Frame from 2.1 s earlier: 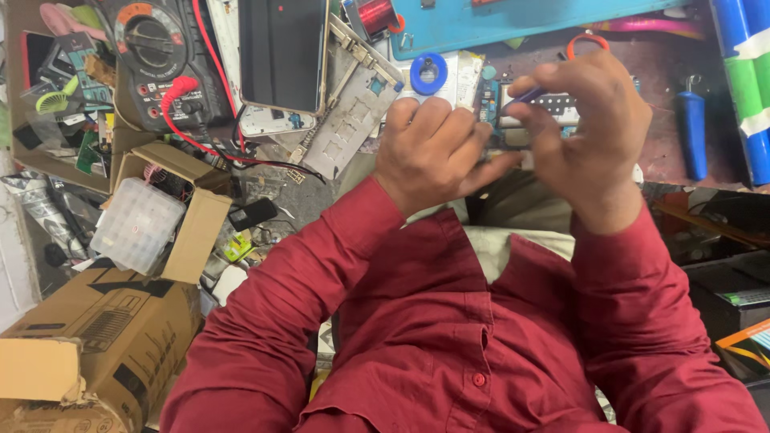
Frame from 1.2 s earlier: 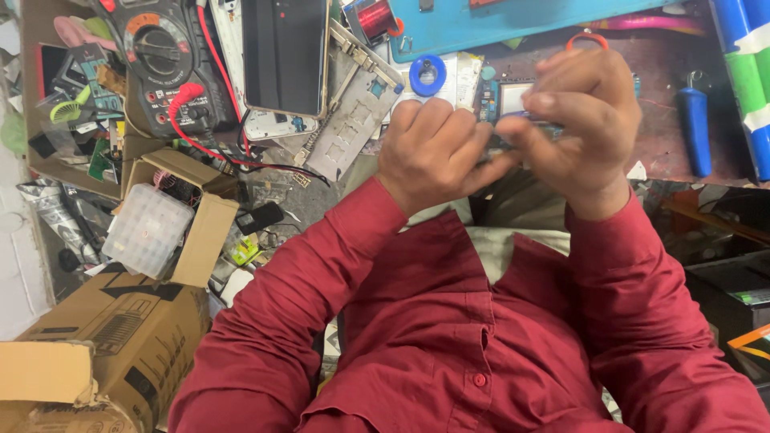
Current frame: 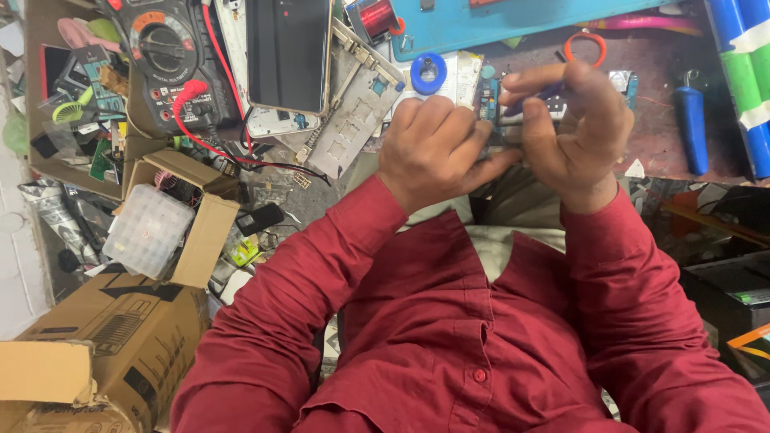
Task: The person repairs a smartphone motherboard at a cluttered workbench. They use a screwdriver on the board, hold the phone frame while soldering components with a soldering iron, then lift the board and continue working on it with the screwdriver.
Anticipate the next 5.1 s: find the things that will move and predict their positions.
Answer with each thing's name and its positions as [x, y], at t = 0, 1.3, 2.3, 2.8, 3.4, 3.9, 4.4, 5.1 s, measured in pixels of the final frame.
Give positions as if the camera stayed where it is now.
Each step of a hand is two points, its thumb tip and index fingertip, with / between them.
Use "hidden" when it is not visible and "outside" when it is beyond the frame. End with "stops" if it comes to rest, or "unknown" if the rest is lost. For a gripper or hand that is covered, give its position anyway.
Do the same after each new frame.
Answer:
blue precision screwdriver: [533, 97] outside [691, 105] [664, 102] stops
blue smartphone motherboard: [511, 133] [511, 133] [511, 133] [511, 133] [511, 133] [548, 125] [544, 126] [542, 129]
black smartphone frame: [520, 111] [613, 113] [610, 105] [605, 107] [608, 112] [619, 113] [625, 115] [642, 118]
left hand: [513, 148]/[482, 125] [619, 42]/[616, 41] [560, 157]/[588, 83] [546, 157]/[579, 87] [561, 166]/[591, 81] [571, 163]/[564, 137] stops
right hand: [533, 98]/[581, 58] outside [655, 115]/[710, 58] [651, 138]/[653, 127] [660, 136]/[643, 132] [650, 138]/[636, 136] [645, 146]/[650, 129] [632, 150]/[640, 135]

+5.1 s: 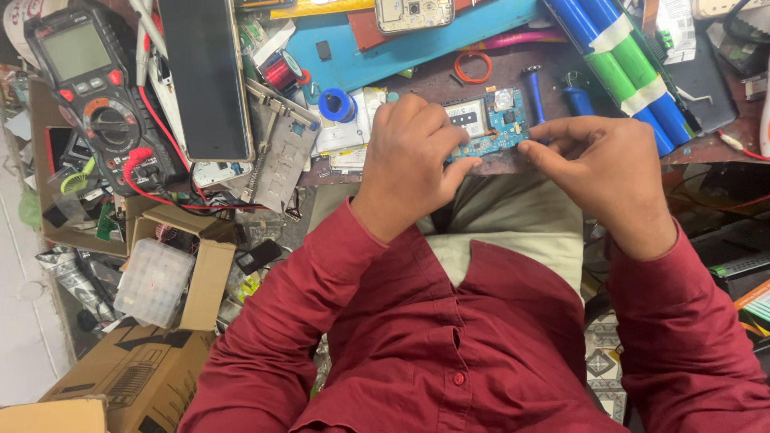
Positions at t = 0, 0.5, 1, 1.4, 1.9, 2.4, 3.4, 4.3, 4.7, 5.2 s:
blue smartphone motherboard: [491, 141] [504, 132] [502, 136] [503, 136] [498, 141] [486, 118] [510, 141] [496, 115] stops
black smartphone frame: [464, 120] [466, 117] [466, 115] [477, 119] [477, 119] [477, 119] [477, 119] [450, 128] [444, 124] [429, 127]
left hand: [474, 165]/[462, 144] [479, 158]/[496, 137] [481, 165]/[487, 134] [481, 174]/[486, 139] [481, 170]/[485, 143] [474, 131]/[480, 110] [476, 172]/[495, 151] [464, 148]/[490, 125] [471, 172]/[481, 105] [470, 166]/[483, 104]
right hand: [528, 147]/[536, 132] [530, 145]/[540, 131] [529, 146]/[540, 134] [531, 145]/[538, 136] [542, 142]/[543, 130] [547, 139]/[554, 114] [552, 157]/[570, 133] [444, 255]/[439, 242] [443, 253]/[440, 242] [445, 242]/[441, 232]

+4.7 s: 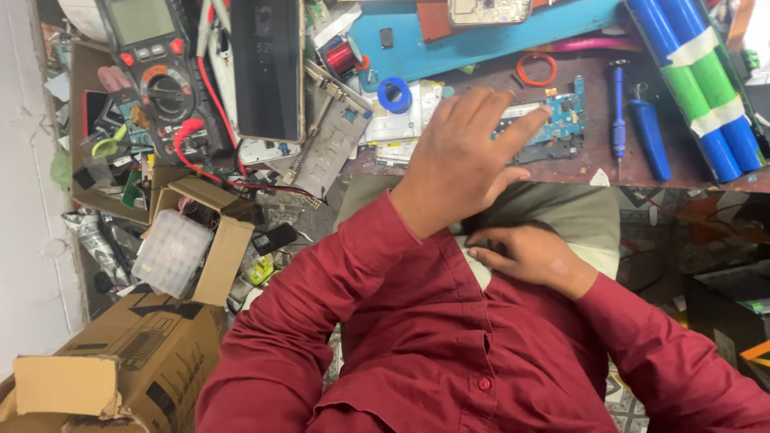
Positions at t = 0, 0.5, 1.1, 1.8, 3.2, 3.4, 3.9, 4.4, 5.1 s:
blue smartphone motherboard: [556, 124] [554, 123] [549, 122] [571, 144] [492, 267] [485, 270] [479, 263] [470, 260] [473, 271]
black smartphone frame: [525, 126] [505, 128] [484, 143] [502, 169] [515, 286] [501, 280] [486, 266] [494, 265] [495, 267]
left hand: [521, 177]/[546, 111] [521, 171]/[547, 109] [525, 176]/[535, 113] [542, 197]/[552, 130] [508, 305]/[473, 228] [523, 314]/[479, 230] [502, 294]/[473, 225] [496, 289]/[461, 223] [496, 292]/[467, 235]
right hand: [475, 256]/[471, 243] [477, 245]/[474, 234] [513, 210]/[516, 204] [561, 198]/[524, 204] [513, 310]/[506, 284] [512, 322]/[503, 304] [512, 312]/[503, 294] [509, 297]/[501, 278] [515, 299]/[505, 279]

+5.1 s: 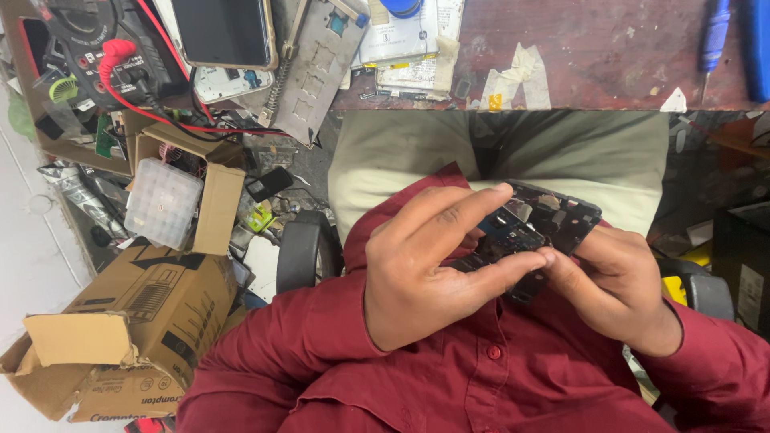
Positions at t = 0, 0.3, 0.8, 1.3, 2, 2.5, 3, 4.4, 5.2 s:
blue smartphone motherboard: [508, 235] [508, 239] [505, 246] [504, 243] [522, 245] [513, 233] [550, 99] [623, 32] [621, 16]
black smartphone frame: [544, 235] [542, 232] [545, 227] [558, 230] [554, 234] [560, 206] [578, 90] [656, 2] [656, 0]
left hand: [537, 260]/[502, 188] [537, 263]/[502, 197] [526, 259]/[506, 203] [518, 266]/[504, 194] [525, 279]/[512, 184] [540, 251]/[511, 167] [574, 127]/[558, 15] [618, 58]/outside [616, 52]/outside
right hand: [547, 255]/[535, 232] [545, 260]/[535, 228] [546, 255]/[538, 229] [557, 253]/[561, 241] [552, 252]/[559, 239] [553, 232]/[556, 215] [562, 140]/[552, 117] [566, 145]/[657, 44] [570, 136]/[641, 47]

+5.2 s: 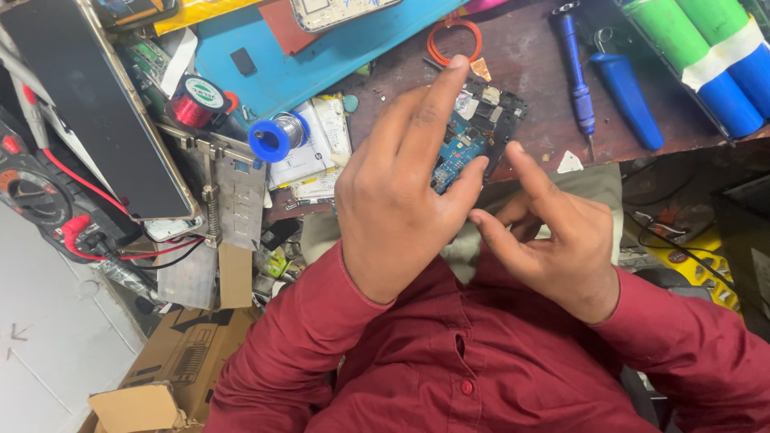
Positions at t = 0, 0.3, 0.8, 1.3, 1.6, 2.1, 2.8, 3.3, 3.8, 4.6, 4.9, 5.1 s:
blue smartphone motherboard: [458, 149] [460, 150] [441, 174] [405, 217] [402, 191] [414, 208] [446, 183] [454, 157] [479, 153] [476, 146] [474, 143] [469, 137]
black smartphone frame: [484, 132] [485, 131] [467, 164] [431, 265] [422, 244] [431, 259] [473, 216] [478, 188] [478, 182] [486, 155] [477, 161] [469, 158]
soldering iron with dark handle: hidden hidden hidden hidden hidden outside [728, 178] outside [682, 126] [705, 91] [641, 82] [647, 83]
left hand: [477, 163]/[452, 71] [478, 164]/[457, 63] [475, 190]/[443, 88] [441, 224]/[384, 111] [429, 213]/[387, 114] [437, 212]/[402, 137] [473, 193]/[456, 188] [485, 152]/[479, 140] [483, 132]/[479, 118] [491, 113]/[490, 105] [476, 103]/[479, 84] [466, 99]/[465, 83]
right hand: [479, 216]/[511, 141] [483, 208]/[516, 137] [513, 202]/[512, 193] unknown

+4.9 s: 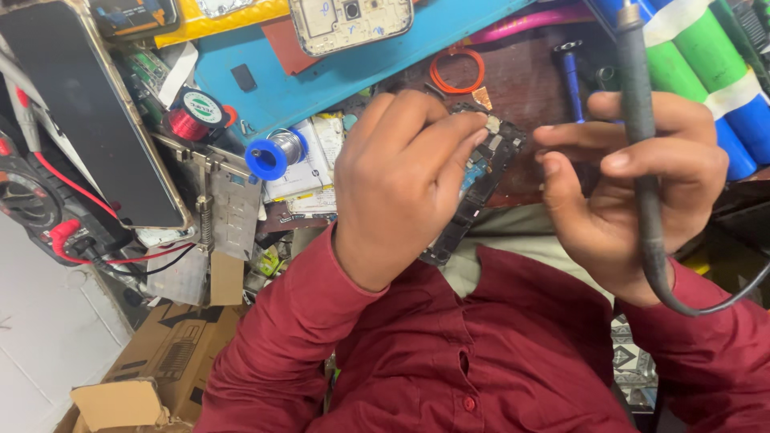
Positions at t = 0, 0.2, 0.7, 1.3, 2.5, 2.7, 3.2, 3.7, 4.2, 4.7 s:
black smartphone frame: [474, 192] [466, 190] [487, 183] [489, 184] [490, 182] [488, 182] [484, 176] stops
soldering iron with dark handle: [639, 126] [645, 126] [680, 131] [718, 137] [688, 159] [687, 161] [666, 194] [600, 202] [590, 201] [599, 204]
left hand: [476, 135]/[480, 118] [466, 132]/[466, 118] [495, 131]/[499, 102] [487, 120]/[495, 110] [495, 110]/[491, 105] [492, 110]/[491, 104] [491, 117]/[498, 98] [483, 114]/[488, 102] [483, 117]/[494, 98] [484, 116]/[496, 100]
right hand: [554, 167]/[629, 151] [561, 166]/[633, 151] [608, 162]/[660, 155] [686, 186]/[705, 152] [668, 211]/[701, 169] [666, 208]/[686, 167] [642, 211]/[668, 192] [586, 207]/[611, 203] [574, 203]/[596, 202] [587, 208]/[613, 206]

